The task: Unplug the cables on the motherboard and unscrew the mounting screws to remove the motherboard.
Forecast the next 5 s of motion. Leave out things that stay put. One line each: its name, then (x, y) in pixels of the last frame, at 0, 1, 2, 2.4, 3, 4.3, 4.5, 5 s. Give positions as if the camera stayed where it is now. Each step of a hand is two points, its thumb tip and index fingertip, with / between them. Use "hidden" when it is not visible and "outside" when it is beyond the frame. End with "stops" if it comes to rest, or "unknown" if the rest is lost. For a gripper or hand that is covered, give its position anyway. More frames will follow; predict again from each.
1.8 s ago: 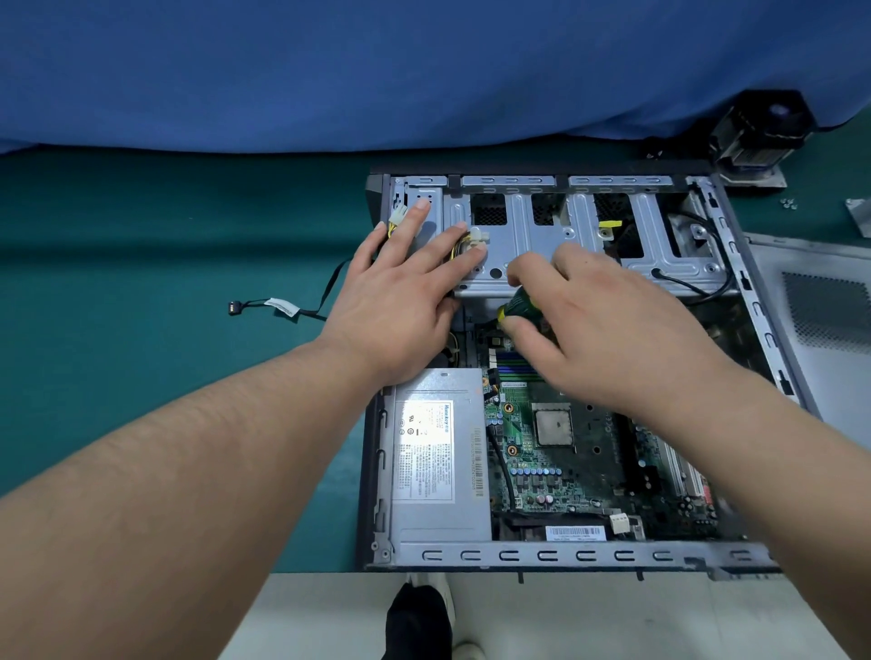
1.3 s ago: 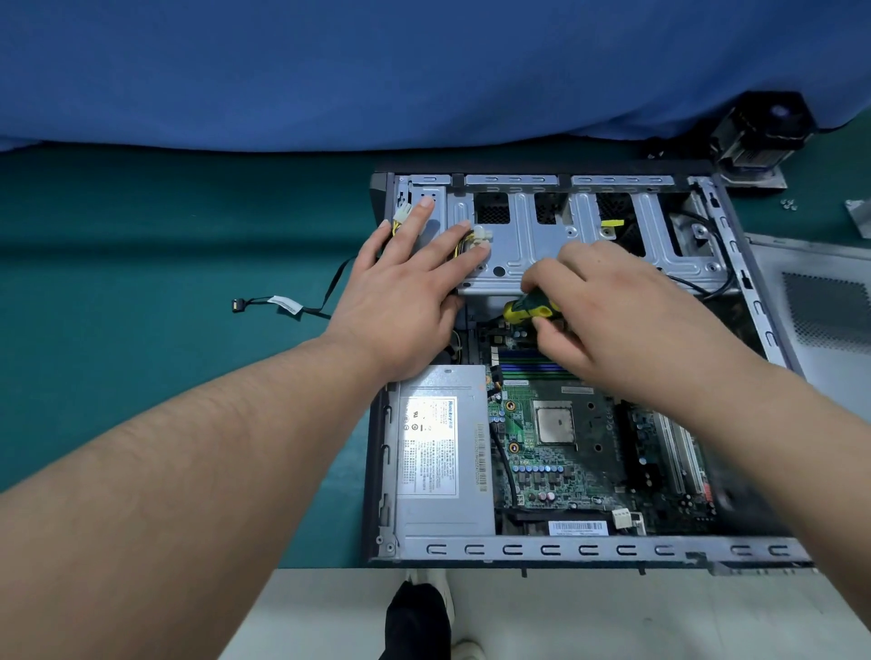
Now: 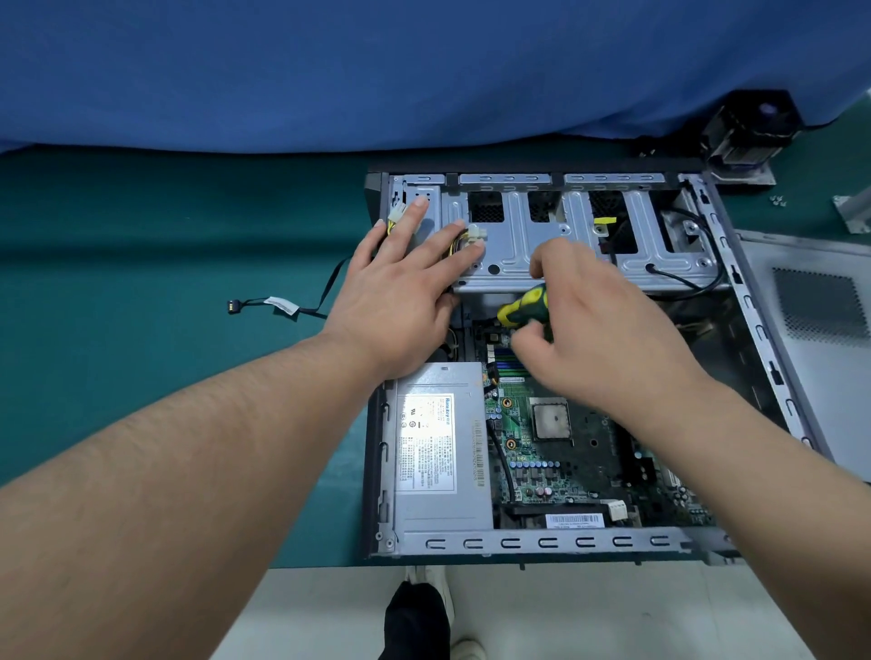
green and yellow screwdriver: (523, 310) (531, 306) (529, 313) (528, 313) (527, 312) (725, 259) (790, 217) (784, 232)
small silver screw: hidden hidden hidden hidden hidden (537, 276) (564, 230) (549, 220)
yellow and black power cable bundle: (422, 235) (422, 234) (422, 234) (422, 234) (420, 233) (402, 238) (412, 228) (420, 286)
left hand: (451, 286)/(476, 234) (450, 287)/(477, 233) (449, 289)/(476, 235) (449, 288)/(476, 235) (449, 288)/(475, 235) (463, 298)/(482, 231) (492, 291)/(508, 218) (562, 249)/(556, 213)
right hand: (527, 309)/(545, 282) (537, 299)/(547, 261) (539, 313)/(544, 275) (548, 323)/(541, 281) (541, 315)/(536, 285) (813, 258)/(815, 215) outside outside

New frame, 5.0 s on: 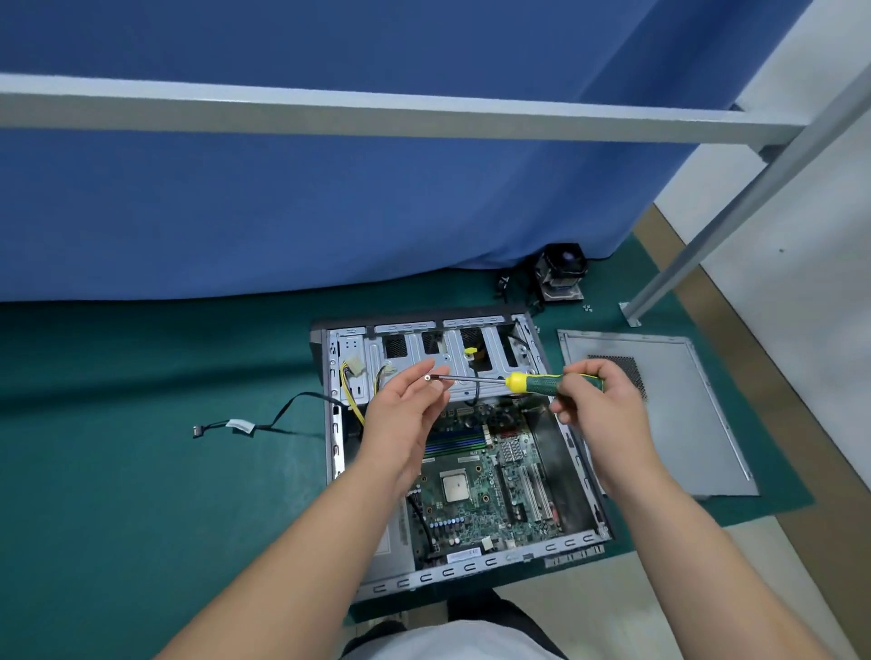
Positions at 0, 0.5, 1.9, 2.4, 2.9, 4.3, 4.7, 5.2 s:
green and yellow screwdriver: (528, 384) (540, 359) (559, 332) (628, 280) (583, 293) (646, 318) (596, 383) (589, 388)
left hand: (438, 388)/(433, 366) (433, 379)/(439, 370) (505, 367)/(516, 374) (492, 325)/(492, 319) (473, 323)/(458, 303) (481, 337)/(464, 309) (462, 386)/(452, 350) (461, 385)/(451, 350)
right hand: (562, 387)/(562, 370) (550, 356)/(548, 354) (510, 370)/(509, 364) (573, 323)/(581, 328) (557, 331)/(562, 331) (600, 347)/(598, 355) (576, 419)/(564, 413) (568, 429)/(558, 417)

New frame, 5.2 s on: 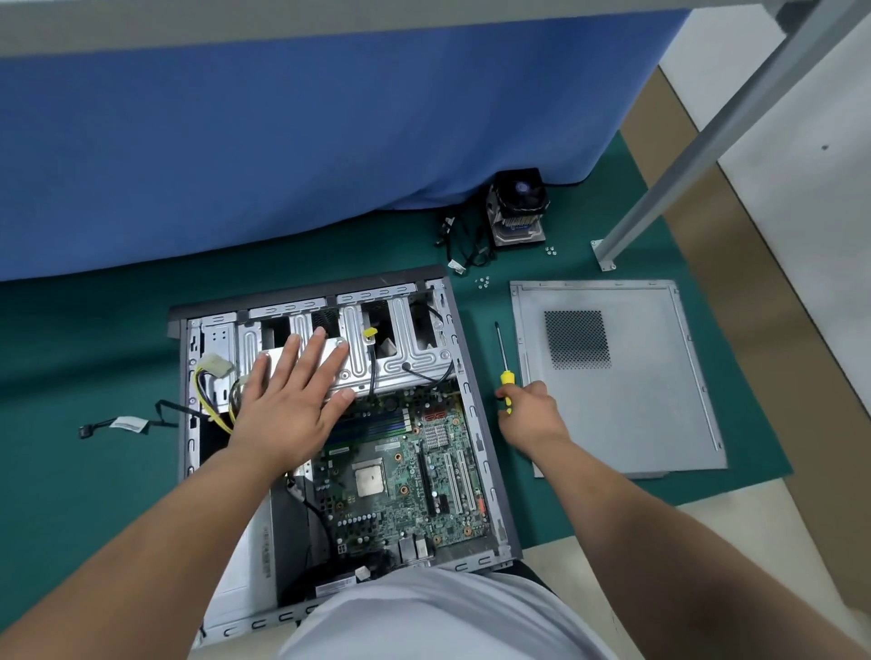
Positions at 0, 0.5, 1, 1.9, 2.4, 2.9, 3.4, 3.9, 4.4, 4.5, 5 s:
green and yellow screwdriver: (508, 381) (450, 398) stops
green motherboard: (397, 474) (397, 474) (397, 474) (397, 474) (397, 474) (397, 474) (397, 474) (393, 469) (387, 452) stops
yellow and black power cable bundle: (215, 414) (215, 414) (215, 414) (215, 414) (215, 414) (215, 414) (215, 414) (215, 414) (215, 414) (215, 414) (236, 424)
left hand: (345, 385)/(339, 339) (360, 418)/(361, 381) (334, 514)/(352, 488) (293, 530)/(288, 540) (393, 469)/(397, 449) (367, 490)/(343, 477) (353, 489)/(340, 482) (351, 493)/(338, 482) (349, 482)/(350, 470) (351, 477)/(352, 462) (296, 470)/(313, 429)
right hand: (506, 409)/(500, 392) (494, 375)/(491, 358) (420, 485)/(425, 475) (430, 500)/(435, 480) (441, 488)/(433, 483) (435, 485)/(433, 482) (430, 484)/(435, 485) (426, 484)/(435, 487) (427, 464)/(431, 478) (427, 465)/(430, 477) (411, 538)/(393, 502)

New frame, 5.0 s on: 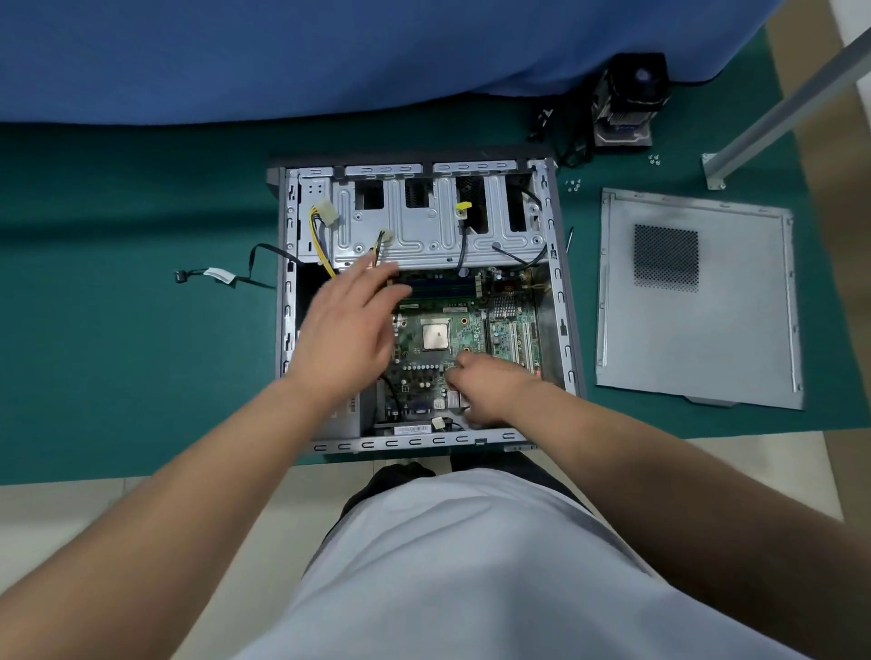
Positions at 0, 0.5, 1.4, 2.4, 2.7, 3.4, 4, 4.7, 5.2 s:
green motherboard: (460, 335) (456, 327) (437, 343) (471, 399) (480, 348) (677, 229) (715, 300) (700, 304) (702, 303)
left hand: (384, 323)/(402, 289) (369, 322)/(375, 302) (342, 286)/(358, 269) (379, 334)/(408, 324) (372, 273)/(392, 266) (640, 209)/(629, 211) (672, 295)/(653, 293) (640, 337)/(679, 302) (650, 321)/(676, 307)
right hand: (472, 415)/(457, 383) (462, 402)/(458, 379) (453, 384)/(449, 355) (503, 424)/(488, 389) (519, 382)/(510, 323) (693, 283)/(698, 287) (754, 325)/(772, 328) (732, 338)/(738, 295) (724, 334)/(740, 293)

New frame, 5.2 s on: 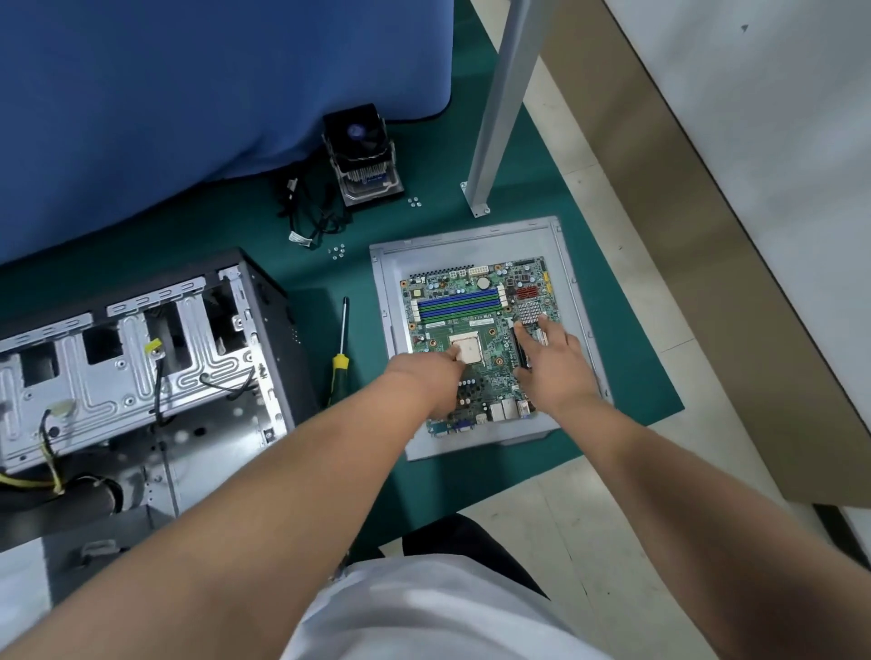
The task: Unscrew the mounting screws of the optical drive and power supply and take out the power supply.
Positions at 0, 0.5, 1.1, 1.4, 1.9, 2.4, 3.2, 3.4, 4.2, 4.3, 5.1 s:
green and yellow screwdriver: (340, 363) (340, 363) (343, 365) (345, 348) (387, 330) (389, 340) stops
open metal computer case: (136, 469) (136, 469) (136, 469) (136, 469) (136, 469) (136, 469) (151, 480) (138, 478) (126, 467) (122, 468) (100, 473)
left hand: (427, 387)/(463, 355) (228, 386)/(238, 341) (183, 400)/(177, 340) (183, 400)/(180, 342) (181, 400)/(178, 343) (188, 421)/(165, 347) (44, 444)/(100, 385) (27, 453)/(77, 380) (114, 488)/(145, 450) (121, 485)/(130, 467) (111, 500)/(97, 499)
right hand: (517, 368)/(522, 320) (423, 392)/(424, 366) (363, 397)/(351, 380) (362, 382)/(344, 375) (406, 364)/(395, 355) (292, 381)/(320, 369) (305, 460)/(311, 400) (297, 428)/(291, 376) (221, 415)/(226, 360) (211, 486)/(243, 452) (235, 462)/(267, 446)

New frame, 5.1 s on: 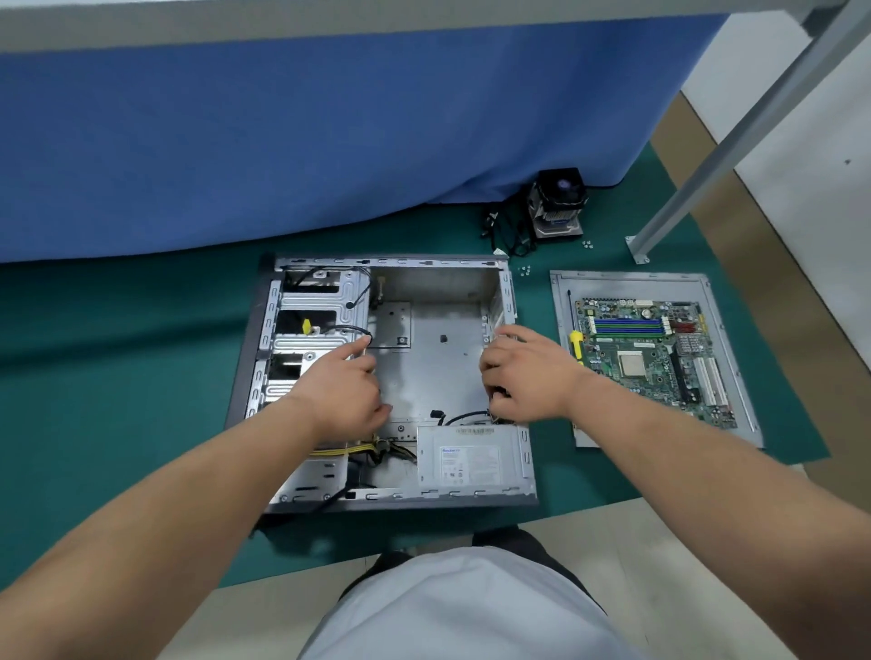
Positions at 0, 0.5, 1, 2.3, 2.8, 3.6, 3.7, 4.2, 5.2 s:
green and yellow screwdriver: (576, 339) (576, 339) (576, 339) (577, 340) (535, 334) (559, 336) (577, 351) (559, 399) (554, 399)
open metal computer case: (388, 381) (384, 379) (380, 378) (342, 388) stops
left hand: (392, 403)/(360, 408) (450, 386)/(431, 404) (432, 417)/(435, 409) (409, 384)/(414, 367) (440, 323)/(443, 316) (422, 353)/(431, 354) (430, 375)/(440, 375) (441, 417)/(455, 415) (437, 410)/(461, 399)
right hand: (493, 391)/(499, 392) (496, 389)/(487, 323) (496, 391)/(514, 321) (573, 375)/(591, 359) (560, 365)/(547, 350) (571, 331)/(598, 320) (587, 343)/(616, 334) (566, 393)/(598, 379) (561, 392)/(587, 382)

